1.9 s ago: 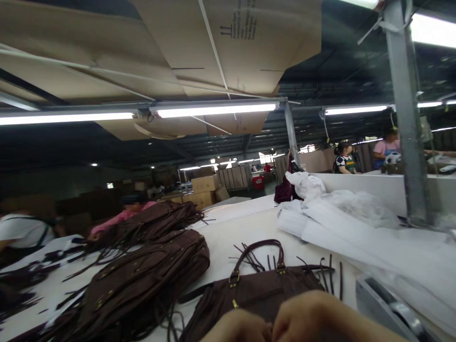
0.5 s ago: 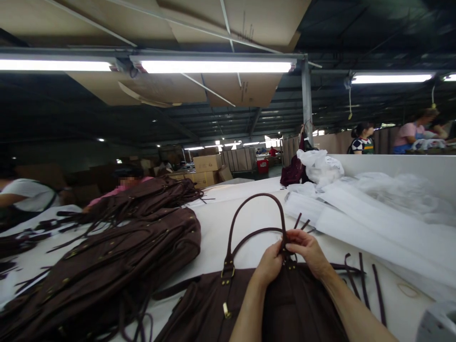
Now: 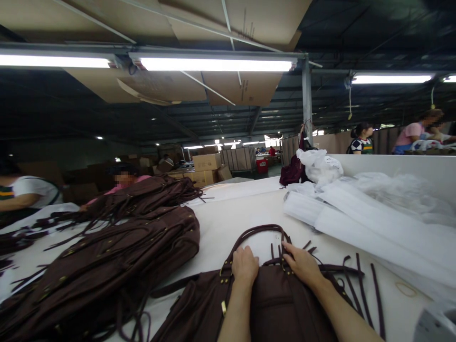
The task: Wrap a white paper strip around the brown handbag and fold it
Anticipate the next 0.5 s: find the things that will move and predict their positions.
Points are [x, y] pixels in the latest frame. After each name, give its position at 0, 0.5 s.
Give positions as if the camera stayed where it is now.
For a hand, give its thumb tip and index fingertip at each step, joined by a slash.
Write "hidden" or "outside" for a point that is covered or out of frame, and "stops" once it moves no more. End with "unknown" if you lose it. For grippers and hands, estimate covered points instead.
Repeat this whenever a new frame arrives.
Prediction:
left hand: [255, 257]/[253, 250] [258, 240]/[258, 243]

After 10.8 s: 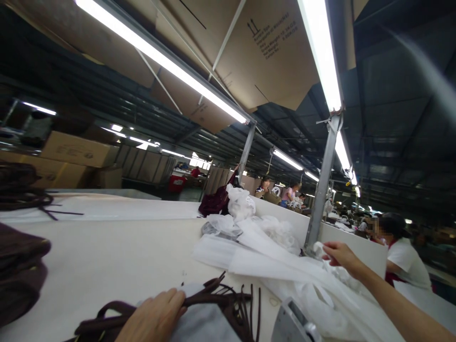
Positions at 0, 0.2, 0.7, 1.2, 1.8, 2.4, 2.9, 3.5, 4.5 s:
brown handbag: [178, 331] outside outside outside outside outside outside outside outside
long white paper strip: [203, 321] [203, 321] [203, 321] [203, 321] [203, 321] [203, 321] [203, 321] [203, 321] [200, 258]
small white tissue strip: [319, 250] [298, 254] outside [168, 332] [175, 333] [177, 314] [180, 315] [182, 306] [183, 250]
left hand: [176, 309]/[183, 311] [178, 313]/[181, 318] [170, 309]/[174, 309] [167, 320]/[171, 275] [172, 312]/[167, 331] [169, 305]/[173, 309] [167, 305]/[171, 311] [167, 309]/[174, 313] [126, 327]/[164, 270]
right hand: [322, 250]/[321, 249] [295, 271]/[295, 269] outside outside/[169, 332] [169, 341]/[171, 323] [168, 314]/[173, 338] [175, 308]/[173, 328] [183, 285]/[178, 295] [211, 239]/[210, 234]

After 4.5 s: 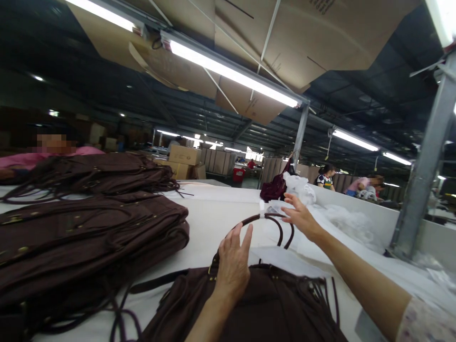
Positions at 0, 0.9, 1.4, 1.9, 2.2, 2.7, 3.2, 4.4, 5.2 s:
brown handbag: [253, 312] outside outside outside outside outside outside outside outside
long white paper strip: [278, 223] [272, 237] stops
left hand: [237, 257]/[252, 228] [246, 285]/[246, 271] unknown
right hand: [284, 210]/[281, 206] outside unknown

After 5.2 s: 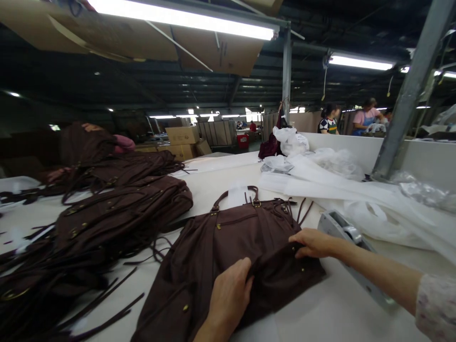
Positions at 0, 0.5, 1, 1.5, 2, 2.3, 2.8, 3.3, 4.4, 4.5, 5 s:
brown handbag: [235, 261] [231, 257] [232, 258] [234, 255] [232, 260] [232, 262] [242, 269] [248, 270] [247, 268] [248, 268] [252, 266]
left hand: [247, 278]/[250, 276] [255, 273]/[249, 269] [255, 274]/[258, 276] [255, 292]/[269, 279] [251, 274]/[255, 277] [255, 308]/[259, 306] [226, 326]/[236, 302] [195, 318]/[194, 310] [194, 313]/[204, 304] [194, 310]/[204, 304] outside/[175, 320]
right hand: [299, 259]/[294, 255] [265, 264]/[267, 257] [304, 267]/[297, 257] [319, 272]/[305, 266] [283, 279]/[279, 264] [289, 288]/[270, 281] [264, 307]/[248, 286] [263, 308]/[248, 292] [260, 314]/[250, 288] [260, 312]/[248, 289] [266, 310]/[246, 298]

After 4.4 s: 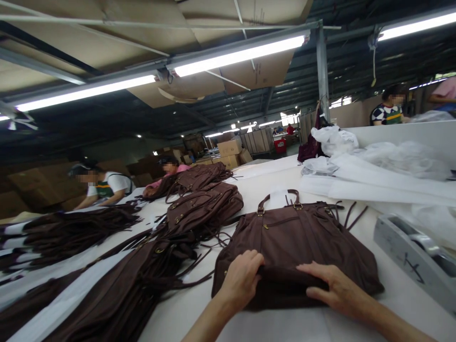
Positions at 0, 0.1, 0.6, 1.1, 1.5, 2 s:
left hand: [256, 275]/[262, 271] [256, 274]/[262, 272] [229, 283]/[244, 274] [230, 282]/[240, 283] [250, 290]/[269, 271] [260, 293]/[262, 295]
right hand: [309, 291]/[298, 269] [308, 289]/[296, 269] [314, 290]/[295, 275] [316, 291]/[291, 282] [314, 293]/[291, 283] [308, 308]/[293, 303]

